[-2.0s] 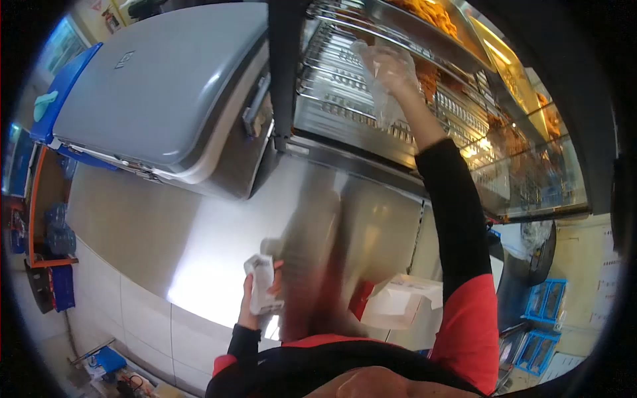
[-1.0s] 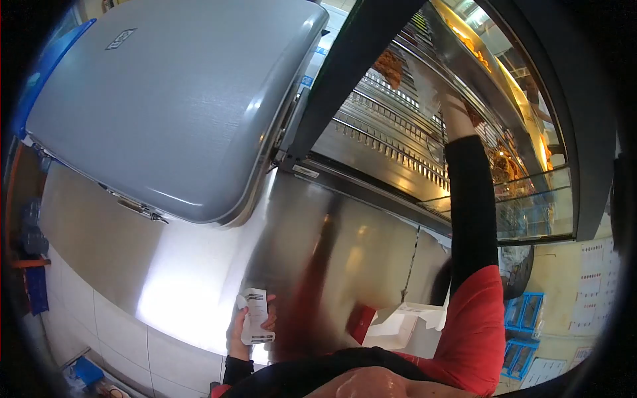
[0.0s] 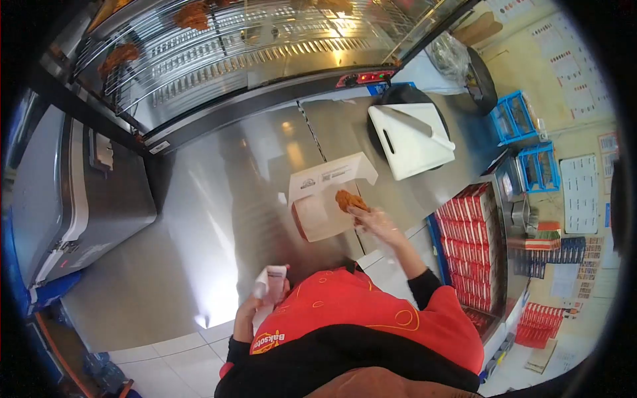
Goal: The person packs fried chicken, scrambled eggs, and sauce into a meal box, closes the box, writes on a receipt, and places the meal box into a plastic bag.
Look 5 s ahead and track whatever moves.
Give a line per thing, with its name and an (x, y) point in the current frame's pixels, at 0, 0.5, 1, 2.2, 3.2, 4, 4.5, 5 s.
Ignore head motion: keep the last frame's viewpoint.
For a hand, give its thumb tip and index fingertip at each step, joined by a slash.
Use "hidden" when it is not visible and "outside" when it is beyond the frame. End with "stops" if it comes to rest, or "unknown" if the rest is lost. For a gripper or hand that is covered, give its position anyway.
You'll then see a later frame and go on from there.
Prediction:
white paper receipt: (271, 287) (271, 264) (269, 250) (200, 244) (185, 229) (153, 263) (113, 112) (101, 117)
fried chicken piece: (349, 201) (336, 209) (336, 209) (336, 209) (336, 209) (336, 209) (336, 210) (331, 207)
sliding glass door: (329, 9) (332, 14) (335, 20) (300, 13) (274, 21) (130, 79) (182, 53) (177, 50)
left hand: (262, 294)/(286, 268) (278, 275)/(275, 250) (265, 254)/(272, 236) (191, 250)/(194, 214) (168, 233)/(179, 190) (130, 277)/(136, 211) (123, 124)/(100, 96) (107, 125)/(95, 89)
right hand: (350, 218)/(351, 217) (371, 206)/(369, 191) (264, 55)/(260, 30) (258, 30)/(263, 6) (240, 36)/(241, 11) (177, 114)/(163, 94) (360, 202)/(361, 197) (359, 209)/(359, 199)

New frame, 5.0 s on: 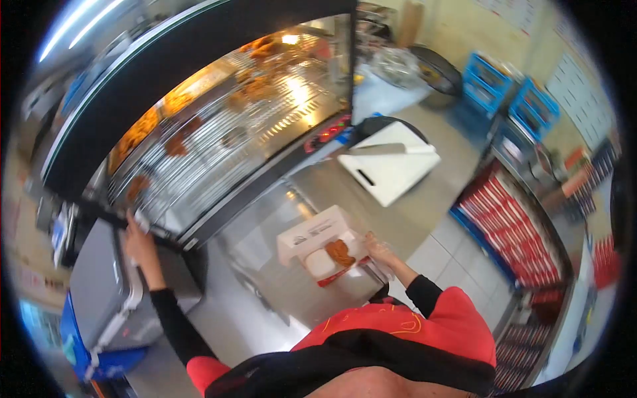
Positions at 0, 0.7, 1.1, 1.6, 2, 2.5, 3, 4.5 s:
white paper receipt: (138, 227) (361, 201) (459, 182) (450, 138) (451, 126) (453, 120) (458, 121) (443, 94)
fried chicken piece: (339, 253) (483, 190) (454, 144) (445, 142) stops
red and white meal box: (324, 249) (478, 180) (447, 138) (439, 143) stops
sliding glass door: (174, 174) (198, 143) (198, 143) (198, 143) hidden hidden hidden hidden
left hand: (144, 231)/(129, 209) (354, 188)/(351, 182) (458, 177)/(447, 166) (453, 134)/(440, 132) (452, 121)/(438, 123) (453, 117)/(447, 121) (459, 119)/(450, 120) (443, 88)/(441, 90)
right hand: (364, 246)/(364, 237) (498, 194)/(498, 189) (468, 135)/(462, 136) (442, 67)/(438, 65) (404, 46)/(400, 45) (389, 60)/(388, 57) (413, 53)/(412, 53) (452, 93)/(451, 93)

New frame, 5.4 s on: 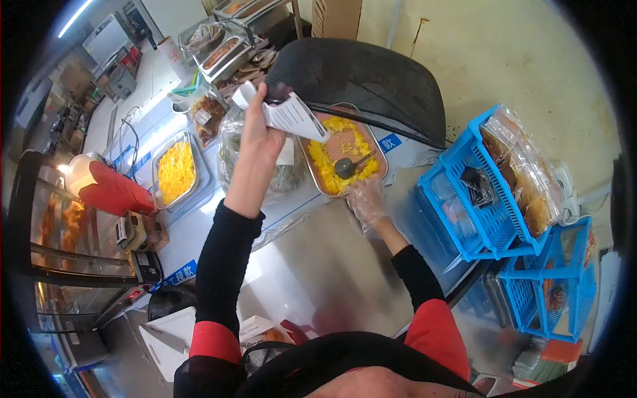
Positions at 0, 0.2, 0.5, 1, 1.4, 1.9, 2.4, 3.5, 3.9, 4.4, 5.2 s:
white paper receipt: (289, 114) (278, 112) (276, 118) (268, 133) (268, 134) (271, 136) (272, 137) stops
black mesh food cover: (358, 88) (350, 82) (344, 88) (339, 101) (339, 102) (338, 105) stops
gray measuring scoop: (345, 168) (345, 168) (345, 168) (343, 151) (331, 151) (318, 161) hidden hidden hidden hidden hidden
left hand: (261, 84)/(273, 84) (251, 86)/(260, 84) (245, 94)/(255, 89) (240, 104)/(253, 100) (241, 105)/(253, 100) (241, 106)/(254, 102) (245, 106)/(252, 104) (245, 108)/(251, 106) stops
right hand: (350, 196)/(352, 191) (351, 210)/(352, 207) (350, 195)/(350, 191) (352, 167)/(340, 154) (339, 168)/(334, 154) (321, 171)/(325, 154) (334, 130)/(341, 117) unknown

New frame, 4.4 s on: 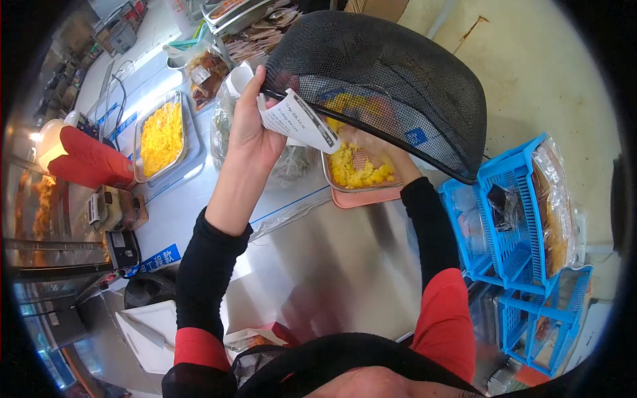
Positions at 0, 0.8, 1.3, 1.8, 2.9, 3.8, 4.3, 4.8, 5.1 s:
white paper receipt: (296, 119) (296, 120) (302, 118) (300, 120) (310, 120) stops
gray measuring scoop: hidden hidden hidden hidden (346, 163) (370, 155) (369, 160) (387, 138) (384, 153)
left hand: (261, 70)/(274, 67) (263, 70)/(274, 70) (270, 67)/(283, 64) (265, 71)/(280, 67) (271, 70)/(284, 71) (275, 71)/(285, 73) (274, 71)/(285, 74) (276, 72)/(288, 74) (275, 72)/(291, 72)

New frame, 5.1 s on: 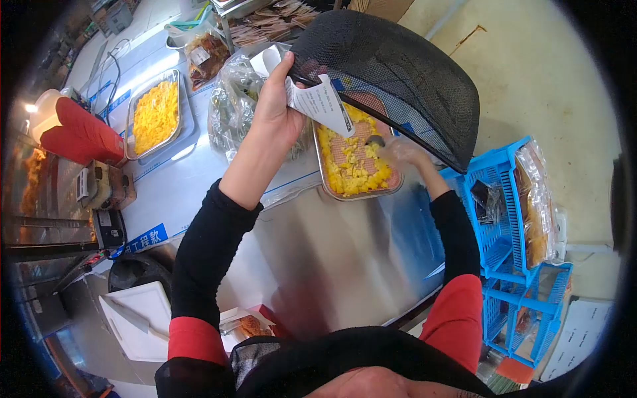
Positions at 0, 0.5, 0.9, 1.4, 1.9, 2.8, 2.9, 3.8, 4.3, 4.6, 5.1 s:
white paper receipt: (318, 101) (321, 105) (321, 105) (321, 105) (323, 107) (323, 101) (323, 98) (323, 106) (330, 143) (335, 144) (338, 143)
black mesh food cover: (390, 80) (392, 81) (393, 82) (393, 81) (393, 82) (407, 89) (419, 105) (416, 112) (402, 123) (400, 128) (403, 129)
gray measuring scoop: (374, 143) (354, 173) (356, 171) (360, 162) (347, 171) (369, 205) (375, 277) (381, 313) (269, 353) (268, 341) (265, 320)
left hand: (289, 54)/(303, 56) (291, 55)/(306, 55) (292, 55)/(309, 55) (292, 57)/(309, 56) (294, 57)/(309, 59) (301, 53)/(314, 57) (300, 55)/(311, 57) (297, 60)/(313, 59) (302, 110)/(307, 110) (305, 113)/(306, 111) (308, 113)/(313, 112)
right hand: (386, 143)/(388, 131) (364, 184)/(364, 169) (361, 186)/(361, 167) (363, 176)/(361, 166) (355, 182)/(359, 166) (368, 228)/(369, 210) (380, 292)/(371, 247) (390, 343)/(382, 297) (278, 371)/(272, 359) (262, 337)/(254, 317) (272, 334)/(267, 322)

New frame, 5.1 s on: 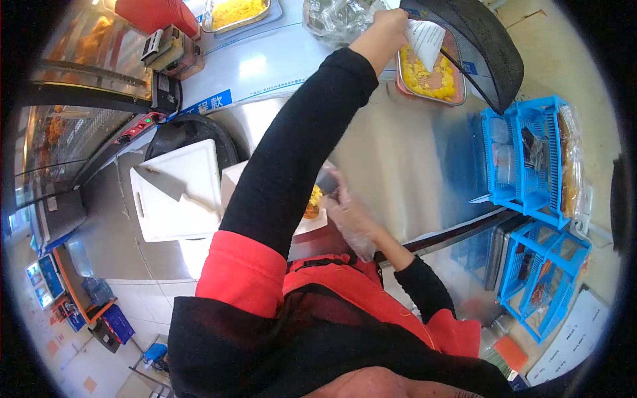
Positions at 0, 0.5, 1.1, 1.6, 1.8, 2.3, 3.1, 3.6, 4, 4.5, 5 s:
white paper receipt: (425, 41) (426, 38) (422, 37) (420, 17) (422, 16) (417, 21) (421, 22) (420, 22) (429, 12) (424, 15) (425, 16)
black mesh food cover: (478, 45) (486, 52) (490, 52) (482, 24) (483, 25) (478, 25) (479, 26) (478, 26) (483, 19) stops
gray measuring scoop: (326, 182) (459, 137) (465, 135) (424, 65) (415, 67) (420, 72) (423, 75) (431, 66) hidden hidden hidden
left hand: (406, 11)/(408, 13) (409, 10)/(416, 10) (409, 18)/(411, 16) outside outside outside outside outside outside outside outside
right hand: (330, 199)/(327, 186) (456, 144)/(454, 148) (463, 141)/(463, 147) (427, 74)/(431, 64) (424, 75)/(422, 62) (424, 83)/(428, 75) (426, 83)/(429, 74) (429, 73)/(434, 66) (416, 51)/(419, 43) (419, 58)/(415, 56) (416, 57)/(424, 52)

